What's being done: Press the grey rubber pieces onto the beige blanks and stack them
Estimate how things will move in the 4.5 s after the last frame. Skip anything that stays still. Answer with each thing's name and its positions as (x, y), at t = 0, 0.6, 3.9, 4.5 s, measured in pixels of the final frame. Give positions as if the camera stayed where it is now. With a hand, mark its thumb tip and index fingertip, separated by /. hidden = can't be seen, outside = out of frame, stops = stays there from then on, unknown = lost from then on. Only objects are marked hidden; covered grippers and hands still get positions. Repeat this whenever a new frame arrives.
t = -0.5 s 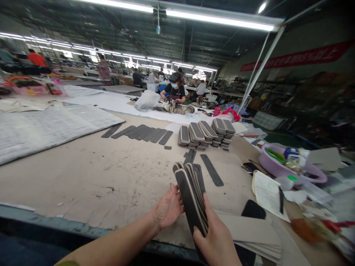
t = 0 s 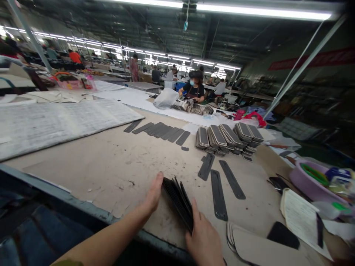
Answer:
bunch of grey-on-beige pads: (179, 203) (185, 199) hidden hidden
beige blank: (266, 250) (266, 250) (266, 250) (279, 258)
left hand: (162, 173)/(167, 171) (177, 173)/(182, 177) (226, 185)/(226, 186) (250, 263)/(240, 248)
right hand: (197, 230)/(195, 199) (199, 223)/(196, 207) (200, 234)/(198, 221) outside

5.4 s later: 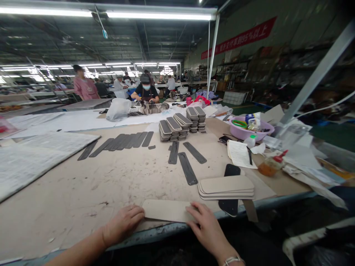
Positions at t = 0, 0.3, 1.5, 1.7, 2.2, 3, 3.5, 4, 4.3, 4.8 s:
grey rubber strip: (187, 168) (187, 168) (188, 164) (184, 177) (168, 201) (170, 206) (173, 206) stops
left hand: (138, 218)/(145, 221) (153, 208)/(153, 209) (188, 174)/(188, 175) (169, 173)/(168, 175) (136, 198)/(136, 198) (141, 205)/(140, 210) (141, 207)/(140, 212) (140, 211)/(140, 212) (141, 220)/(145, 212) (142, 220)/(147, 217)
right hand: (193, 220)/(188, 209) (191, 205)/(185, 203) (199, 207)/(197, 196) (201, 196)/(198, 192) (196, 218)/(193, 202) (195, 197)/(196, 198) (194, 200)/(198, 201) stops

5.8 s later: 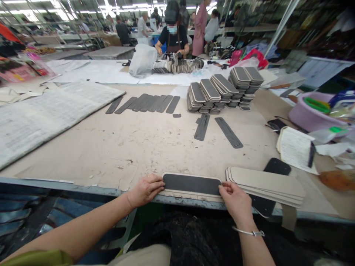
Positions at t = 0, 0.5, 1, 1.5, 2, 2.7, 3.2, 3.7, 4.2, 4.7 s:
grey rubber strip: (192, 184) (192, 184) (191, 184) (187, 183) (194, 185) (183, 177) (250, 154) (251, 157) stops
beige blank: (192, 193) (192, 193) (195, 192) (188, 193) (195, 194) (187, 185) (251, 160) stops
beige blank: (265, 182) (265, 182) (265, 182) (265, 182) (265, 182) (265, 182) (265, 182) (277, 182) (280, 185) (193, 182)
left hand: (161, 188)/(166, 186) (160, 189)/(165, 189) (161, 188)/(165, 190) (159, 190)/(165, 188) (180, 200)/(188, 178) (185, 182)/(178, 178) (266, 153)/(251, 154) (261, 190)/(253, 175) (271, 182)/(273, 174) (190, 170)/(192, 172)
right hand: (220, 185)/(221, 185) (220, 188)/(222, 185) (167, 200)/(172, 178) (206, 196)/(212, 178) (205, 197)/(212, 178) (252, 207)/(248, 192) (238, 207)/(229, 197) (236, 205)/(226, 197) (229, 201)/(223, 192) (213, 202)/(215, 191)

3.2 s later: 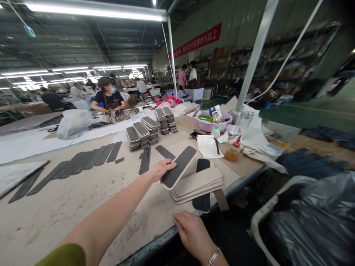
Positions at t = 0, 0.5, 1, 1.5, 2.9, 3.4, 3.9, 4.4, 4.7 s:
grey rubber strip: (179, 167) (187, 167) stops
grey rubber strip: (145, 160) (145, 160) (145, 160) (145, 160) (129, 212) (135, 226) (138, 226) (144, 225) (144, 225)
beige blank: (198, 181) (202, 179) (201, 181) (136, 226) (133, 238) stops
left hand: (179, 164)/(175, 168) (196, 192)/(189, 183) (196, 182)/(196, 174) (133, 213)/(138, 214) (85, 223)/(86, 227) (96, 231)/(95, 238) (103, 229)/(102, 236) (108, 235)/(108, 235) (106, 237)/(107, 234)
right hand: (179, 222)/(171, 218) (178, 221)/(170, 219) (178, 221)/(171, 216) (165, 234)/(159, 220) (173, 202)/(172, 193) (165, 217)/(168, 211) (166, 216)/(169, 214) (164, 217)/(171, 214) (163, 218)/(170, 215)

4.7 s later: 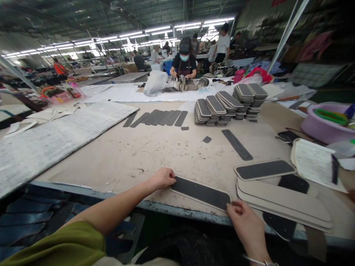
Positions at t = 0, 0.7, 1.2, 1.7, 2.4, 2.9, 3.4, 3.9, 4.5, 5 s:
grey rubber strip: (200, 193) (199, 193) (196, 191) (195, 189) (196, 191) (200, 191) (208, 168) (271, 171) (265, 171) (265, 171)
beige blank: (199, 202) (199, 202) (196, 200) (200, 200) (195, 200) (201, 201) (210, 177) (271, 179) (264, 177) (264, 177)
beige blank: (282, 199) (282, 199) (282, 199) (282, 199) (282, 199) (282, 199) (282, 199) (282, 199) (284, 196) (310, 176)
right hand: (228, 203)/(232, 205) (227, 204)/(231, 205) (229, 204)/(230, 201) (202, 207)/(208, 188) (211, 211)/(219, 192) (219, 211)/(226, 193) (254, 221)/(246, 206) (238, 221)/(230, 207) (237, 220)/(229, 206) (246, 213)/(240, 203)

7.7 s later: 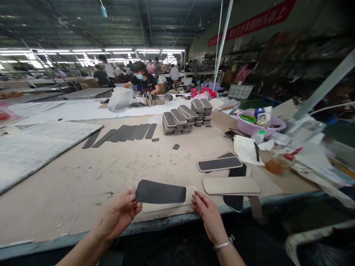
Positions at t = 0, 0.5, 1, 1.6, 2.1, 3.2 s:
grey rubber strip: (161, 193) (160, 202) (171, 197) stops
left hand: (137, 196)/(137, 192) (127, 205)/(130, 204) (145, 200)/(141, 209) (145, 202)/(143, 209) (145, 203)/(141, 209) (145, 204)/(139, 209)
right hand: (197, 196)/(194, 192) (192, 199)/(191, 204) (197, 193)/(198, 200) stops

